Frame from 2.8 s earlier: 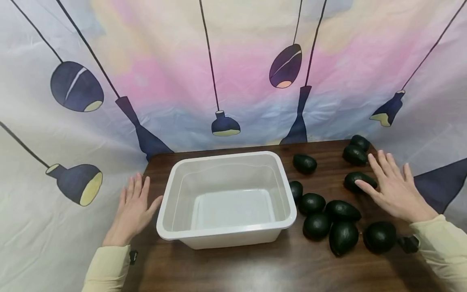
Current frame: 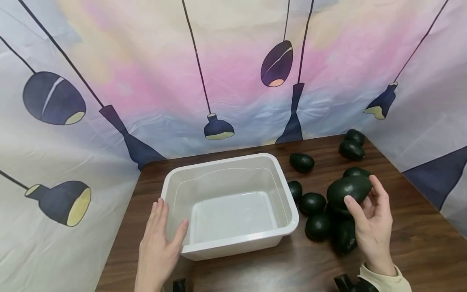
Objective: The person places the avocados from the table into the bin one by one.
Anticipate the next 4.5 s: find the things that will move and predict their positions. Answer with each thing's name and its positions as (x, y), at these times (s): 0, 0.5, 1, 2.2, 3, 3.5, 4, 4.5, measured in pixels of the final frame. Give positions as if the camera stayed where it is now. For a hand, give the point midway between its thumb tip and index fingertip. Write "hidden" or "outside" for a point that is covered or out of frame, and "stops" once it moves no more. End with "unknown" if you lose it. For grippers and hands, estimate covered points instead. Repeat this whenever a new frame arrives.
dark green avocado: (349, 193) (325, 185) (303, 189) (268, 200) (263, 207) (233, 205) stops
right hand: (356, 189) (330, 184) (305, 188) (269, 204) (259, 208) (270, 200) (312, 189) (345, 205)

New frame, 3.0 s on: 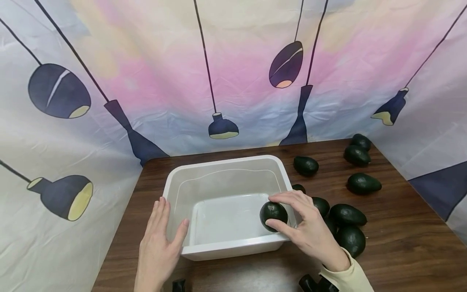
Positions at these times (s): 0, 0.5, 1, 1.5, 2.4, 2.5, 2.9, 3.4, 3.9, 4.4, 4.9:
dark green avocado: (274, 216) (241, 216) stops
dark green avocado: (352, 241) (352, 241) (352, 241) (352, 241) (349, 245) (349, 245) (349, 245) (350, 244) (362, 223) (363, 211) (357, 204)
right hand: (264, 212) (275, 204) (318, 194) (350, 211) (352, 225) (350, 227) (347, 228) (348, 226) (364, 210) (366, 199) (361, 192)

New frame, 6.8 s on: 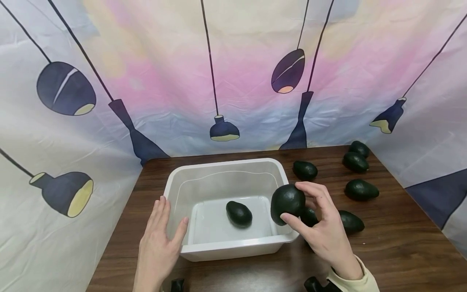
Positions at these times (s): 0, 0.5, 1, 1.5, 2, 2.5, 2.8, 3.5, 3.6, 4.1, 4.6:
dark green avocado: (287, 204) (282, 207) (207, 230) stops
right hand: (285, 202) (277, 207) (278, 205) (295, 201) (324, 196) (346, 210) (344, 215) (340, 219) (340, 219) (340, 218) (351, 211)

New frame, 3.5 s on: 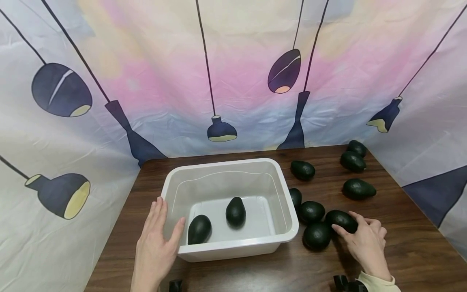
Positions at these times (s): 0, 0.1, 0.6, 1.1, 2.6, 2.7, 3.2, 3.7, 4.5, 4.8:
dark green avocado: (341, 222) (341, 222) (342, 221) (349, 214) (346, 194) (346, 195) (342, 194) (334, 193) (325, 192) (314, 192)
right hand: (337, 218) (337, 219) (338, 217) (348, 210) (346, 194) (346, 194) (342, 193) (335, 192) (326, 191) (316, 191)

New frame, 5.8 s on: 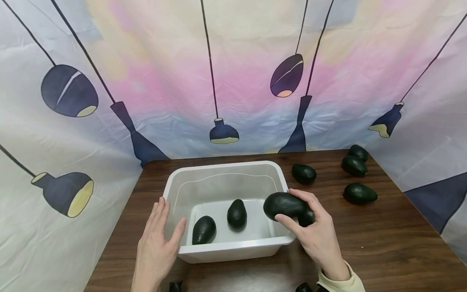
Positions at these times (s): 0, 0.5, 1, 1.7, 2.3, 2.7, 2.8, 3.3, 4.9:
dark green avocado: (285, 207) (269, 224) (240, 229) stops
dark green avocado: (317, 240) (317, 240) (317, 240) (317, 240) (317, 240) (316, 240) (316, 240) (318, 241) (331, 205)
right hand: (279, 204) (272, 209) (289, 202) (311, 211) (310, 222) (312, 228) (313, 230) (311, 230) (332, 201)

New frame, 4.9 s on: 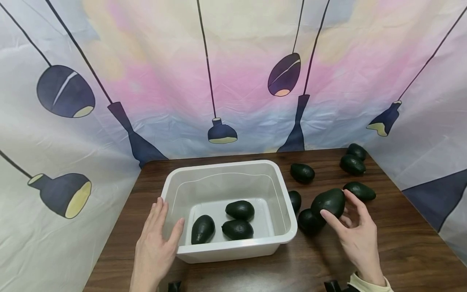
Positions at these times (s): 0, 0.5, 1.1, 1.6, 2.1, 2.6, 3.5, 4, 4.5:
dark green avocado: (328, 204) (335, 200) (338, 199) (332, 196) (316, 195) (298, 198) (261, 218) stops
right hand: (330, 201) (340, 202) (346, 203) (339, 202) (323, 201) (304, 203) (294, 207) (310, 198) (307, 204)

